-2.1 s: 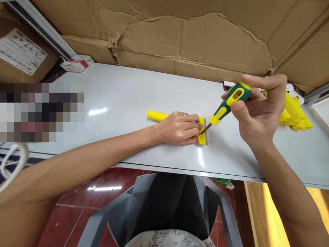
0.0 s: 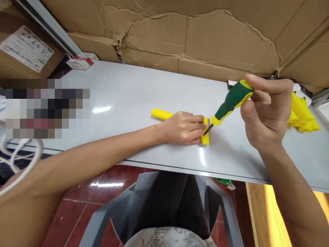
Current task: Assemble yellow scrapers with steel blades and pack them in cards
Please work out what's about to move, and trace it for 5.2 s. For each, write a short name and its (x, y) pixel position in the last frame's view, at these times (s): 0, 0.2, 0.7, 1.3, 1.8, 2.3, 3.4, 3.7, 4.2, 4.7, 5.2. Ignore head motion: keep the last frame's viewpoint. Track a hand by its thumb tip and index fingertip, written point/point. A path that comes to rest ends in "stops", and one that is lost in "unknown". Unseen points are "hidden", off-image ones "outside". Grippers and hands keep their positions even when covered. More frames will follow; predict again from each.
green and yellow screwdriver: (228, 106) (233, 109) (227, 107) (233, 110) (232, 113) (233, 112) (240, 113) (265, 95) (230, 120) stops
yellow scraper with steel blade: (182, 122) (183, 122) (183, 123) (183, 123) (185, 124) (185, 127) (182, 132) (184, 132) (183, 110) (196, 84) (261, 55)
left hand: (205, 133)/(197, 134) (205, 134)/(197, 134) (206, 134)/(198, 134) (206, 134)/(199, 134) (206, 137)/(200, 134) (206, 133)/(202, 136) (208, 136)/(201, 139) (208, 139)/(203, 141) (203, 112)/(203, 107) (176, 57)/(180, 69) (188, 84)/(191, 84)
right hand: (242, 111)/(253, 80) (237, 113)/(260, 84) (234, 113)/(247, 73) (232, 116)/(246, 73) (238, 118)/(245, 78) (226, 122)/(249, 87) (240, 119)/(265, 82) (266, 86)/(293, 60) (219, 109)/(220, 100) (214, 108)/(215, 83) (265, 78)/(249, 80)

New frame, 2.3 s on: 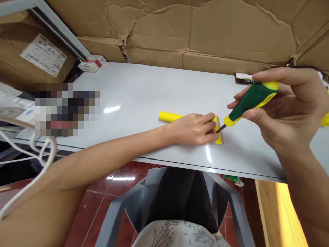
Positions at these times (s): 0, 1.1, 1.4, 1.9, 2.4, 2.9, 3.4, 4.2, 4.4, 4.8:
green and yellow screwdriver: (245, 106) (254, 107) (283, 85) (239, 115) stops
yellow scraper with steel blade: (192, 123) (189, 128) (192, 129) (190, 106) (203, 79) (277, 41) (321, 46) (305, 51) (310, 58) outside
black and white packaging card: (244, 79) (244, 79) (244, 79) (244, 79) (244, 79) (244, 79) (266, 81) (214, 86) (223, 91) (225, 88)
left hand: (214, 129)/(210, 133) (217, 132)/(209, 136) (216, 136)/(211, 138) (211, 107)/(210, 103) (183, 51)/(186, 64) (194, 80)/(197, 79) (257, 86)/(257, 80) (209, 90)/(210, 74) (218, 81)/(213, 78) (219, 76)/(222, 82)
right hand: (238, 117)/(266, 76) (255, 113)/(286, 69) (285, 75)/(321, 41) (227, 104)/(228, 95) (223, 103)/(224, 77) (282, 67)/(262, 70) (308, 61)/(307, 57) (282, 67)/(283, 65) (281, 70)/(279, 66) (292, 68)/(296, 58)

